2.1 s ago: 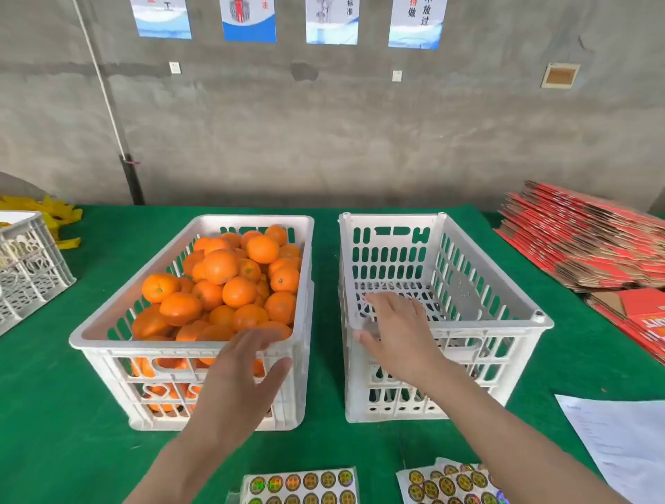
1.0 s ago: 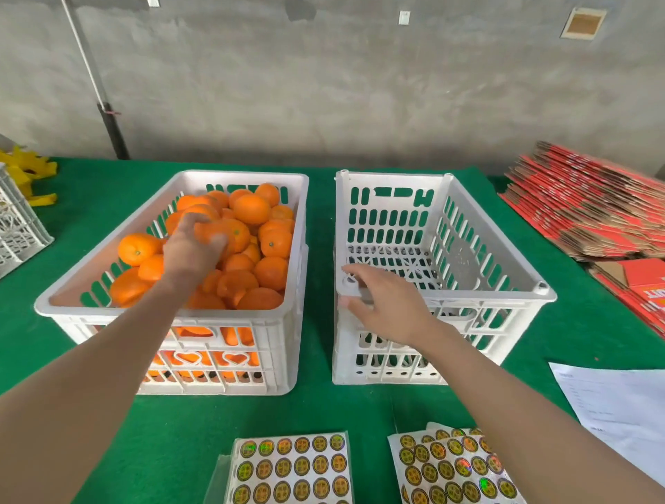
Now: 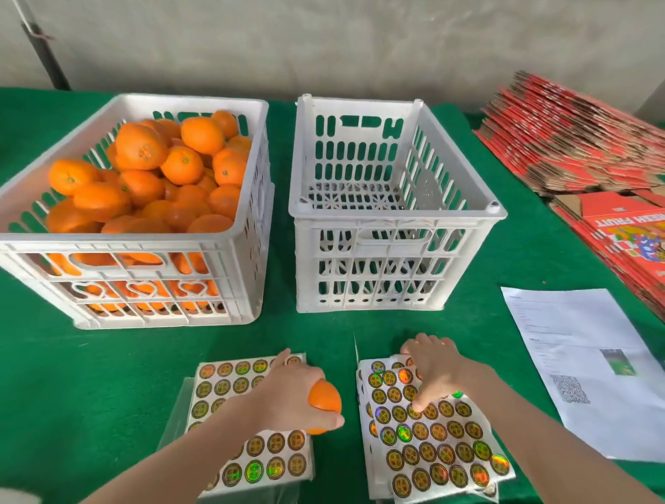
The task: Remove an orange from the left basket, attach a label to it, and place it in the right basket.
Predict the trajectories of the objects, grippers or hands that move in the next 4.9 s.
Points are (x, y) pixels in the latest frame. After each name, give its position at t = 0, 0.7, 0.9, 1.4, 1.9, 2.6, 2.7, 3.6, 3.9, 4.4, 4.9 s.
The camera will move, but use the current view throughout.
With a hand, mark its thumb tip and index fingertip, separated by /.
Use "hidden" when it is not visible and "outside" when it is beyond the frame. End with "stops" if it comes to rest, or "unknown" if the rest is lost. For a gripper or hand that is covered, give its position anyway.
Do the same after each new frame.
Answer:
orange: (321, 404) (256, 364) (247, 335) (270, 339) (282, 341) (279, 342) (289, 340) (296, 340) (292, 297) (288, 258) (291, 262)
sheet of round holographic stickers: (436, 431) (340, 379) (330, 390) (341, 396) (343, 401) (351, 400) (347, 397) (330, 388) stops
stack of sticker sheets: (424, 429) (337, 389) (317, 399) (330, 408) (336, 403) stops
round holographic sticker: hidden hidden hidden hidden hidden hidden hidden (341, 306) (338, 280) (317, 271) (310, 271)
left hand: (345, 419)/(325, 395) (283, 359)/(273, 353) (257, 314)/(258, 315) (278, 316)/(270, 325) (286, 317)/(278, 324) (282, 326)/(272, 316) (286, 317)/(294, 318) (303, 317)/(297, 322) (280, 268)/(309, 283) (301, 282)/(301, 227) (300, 261)/(316, 246)
right hand: (410, 410)/(401, 348) (340, 366)/(326, 327) (325, 374)/(317, 338) (334, 365)/(322, 308) (328, 352)/(330, 342) (350, 327)/(343, 326) (350, 324)/(344, 322) (342, 302)/(338, 301) (337, 276)/(333, 276) (319, 267)/(317, 273) (311, 267)/(309, 266)

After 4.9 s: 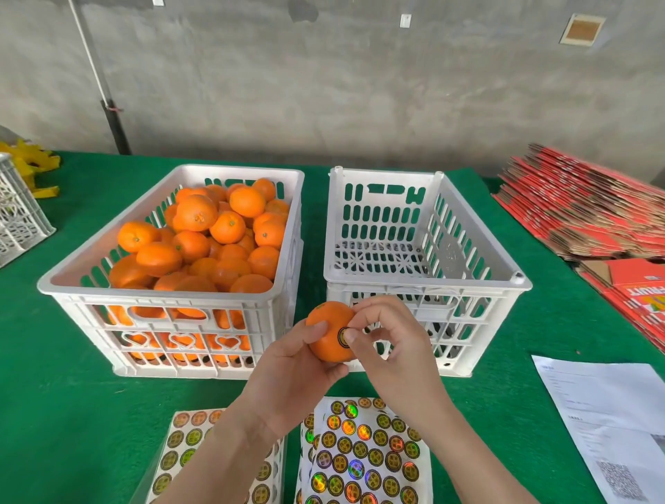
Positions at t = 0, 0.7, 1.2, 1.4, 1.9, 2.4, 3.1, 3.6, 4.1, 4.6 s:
orange: (332, 331) (354, 209) (381, 293) (354, 315) stops
orange: (251, 285) (251, 285) (251, 285) (259, 281) (251, 258) (305, 372) (321, 397) (312, 388) (346, 352) (340, 327)
sheet of round holographic stickers: (365, 457) (365, 457) (365, 457) (365, 457) (365, 457) (363, 477) (369, 489) (360, 461) stops
round holographic sticker: (345, 337) (366, 215) hidden hidden hidden hidden hidden hidden hidden hidden
round holographic sticker: hidden hidden hidden hidden hidden hidden (358, 400) (357, 390) (386, 285) (386, 261)
left hand: (339, 330)/(349, 311) (296, 215)/(308, 217) (259, 265)/(268, 265) (271, 282)/(280, 279) (260, 249)/(245, 232) (316, 356)/(313, 353) (332, 378)/(333, 376) (317, 368)/(316, 366) (302, 318)/(353, 350) (317, 301)/(349, 319)
right hand: (345, 332)/(345, 332) (329, 234)/(351, 189) (376, 299)/(382, 294) (371, 289)/(368, 280) (307, 371)/(319, 377) (351, 397)/(346, 404) (345, 396)/(342, 394) (358, 394)/(361, 395) (340, 369)/(381, 287) (331, 357)/(377, 271)

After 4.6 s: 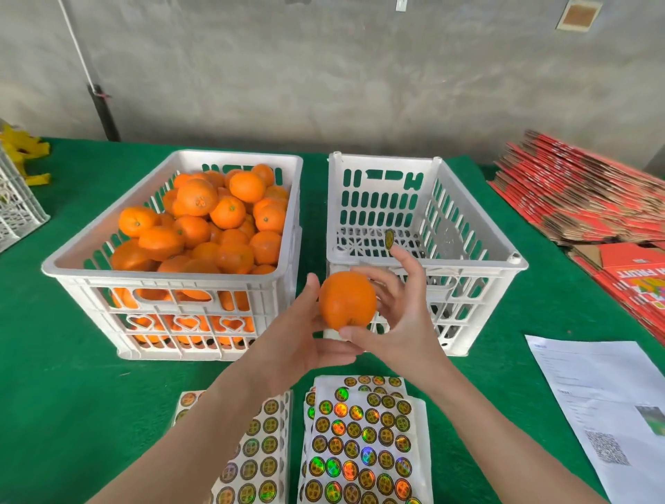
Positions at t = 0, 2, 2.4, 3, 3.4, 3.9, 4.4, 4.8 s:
orange: (347, 301) hidden (405, 306) stops
orange: (235, 258) hidden (262, 219) (335, 338) (304, 353) (313, 356) (325, 343) (325, 325)
sheet of round holographic stickers: (361, 447) (361, 447) (361, 447) (361, 447) (363, 449) (366, 447) (360, 432) (360, 432)
round holographic sticker: hidden hidden hidden hidden (344, 391) (346, 382) (354, 348) (364, 319)

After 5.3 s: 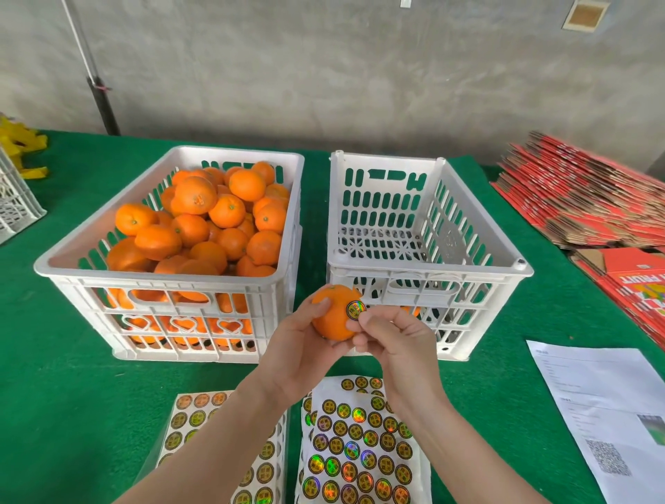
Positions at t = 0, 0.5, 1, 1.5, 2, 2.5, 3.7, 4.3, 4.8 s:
orange: (337, 312) (335, 305) (334, 291) (362, 193) (412, 277) hidden (351, 258) stops
orange: (264, 247) (264, 247) (264, 247) (264, 247) (264, 247) (265, 236) (316, 352) (310, 304) (316, 313)
sheet of round holographic stickers: (359, 449) (359, 449) (359, 449) (359, 449) hidden hidden (348, 423) (342, 373) (336, 384)
round holographic sticker: (355, 310) (354, 311) (347, 303) (372, 193) hidden hidden hidden hidden hidden
round holographic sticker: hidden hidden hidden hidden hidden hidden hidden (363, 321) (368, 335)
left hand: (334, 302)/(347, 289) (340, 301)/(347, 279) (352, 313)/(344, 267) (269, 202)/(280, 197) unknown
right hand: (357, 318)/(357, 318) (353, 312)/(356, 322) (343, 309)/(357, 302) (348, 218)/(358, 175) (394, 277)/(383, 260) (335, 198)/(328, 187) (352, 368)/(355, 373) (360, 321)/(348, 304) (364, 337)/(361, 326)

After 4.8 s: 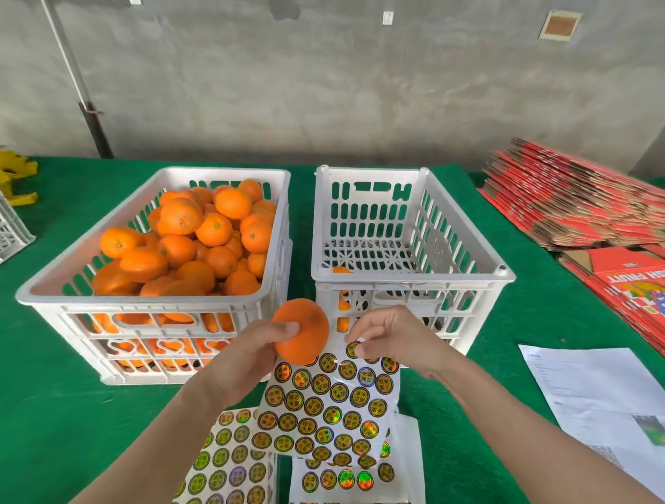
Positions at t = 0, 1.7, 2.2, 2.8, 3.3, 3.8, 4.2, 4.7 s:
orange: (299, 330) (311, 285) (348, 199) (394, 289) (397, 273) (400, 257) stops
orange: (233, 203) (233, 203) (233, 203) (233, 203) (237, 203) (249, 207) (264, 319) (286, 381)
sheet of round holographic stickers: (327, 400) (318, 427) (318, 427) (318, 427) (318, 427) (318, 427) (318, 453) (333, 433)
round holographic sticker: (354, 349) (316, 286) (356, 194) hidden hidden hidden hidden hidden
left hand: (303, 334)/(322, 328) (306, 263)/(309, 261) (249, 233)/(258, 237) (248, 266)/(246, 252) (243, 214)/(235, 187) (267, 221)/(241, 187) (299, 344)/(268, 302) (306, 394)/(305, 369)
right hand: (350, 351)/(346, 341) (310, 280)/(327, 242) (325, 220)/(335, 178) (388, 293)/(361, 276) (348, 238)/(338, 221) (325, 207)/(317, 200) (319, 420)/(341, 413) (311, 391)/(313, 378)

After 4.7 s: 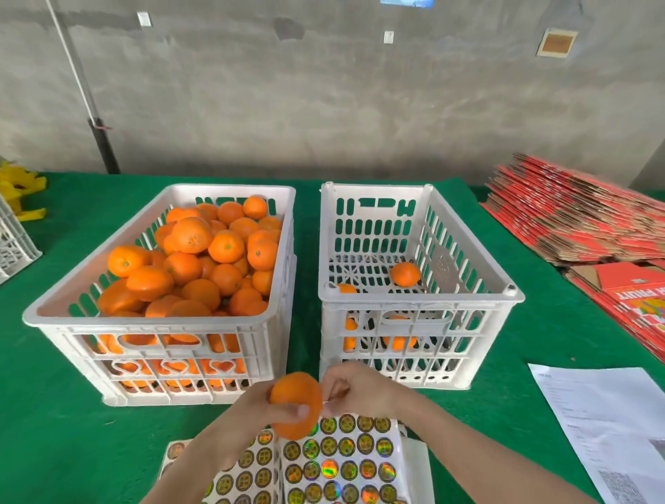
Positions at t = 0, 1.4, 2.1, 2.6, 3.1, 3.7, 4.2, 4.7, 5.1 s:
orange: (294, 404) (317, 392) (325, 318) (340, 319) (333, 305) (333, 304) (343, 225) (375, 297) (373, 266)
sheet of round holographic stickers: (341, 457) (318, 461) stops
round holographic sticker: hidden (354, 356) (366, 308) (385, 264) (346, 311) (342, 306) (356, 231) hidden hidden
left hand: (316, 420)/(313, 391) (334, 403)/(341, 380) (320, 315)/(346, 303) (319, 286)/(351, 295) (321, 289)/(346, 290) (327, 291)/(339, 287) (276, 230)/(290, 228) (237, 257)/(231, 225) (226, 249)/(231, 227)
right hand: (319, 414)/(321, 401) (354, 353)/(353, 353) (368, 311)/(363, 309) (336, 327)/(378, 257) (350, 306)/(336, 306) (338, 299)/(350, 286) (323, 253)/(338, 208) (382, 309)/(368, 289) (350, 231)/(346, 218)

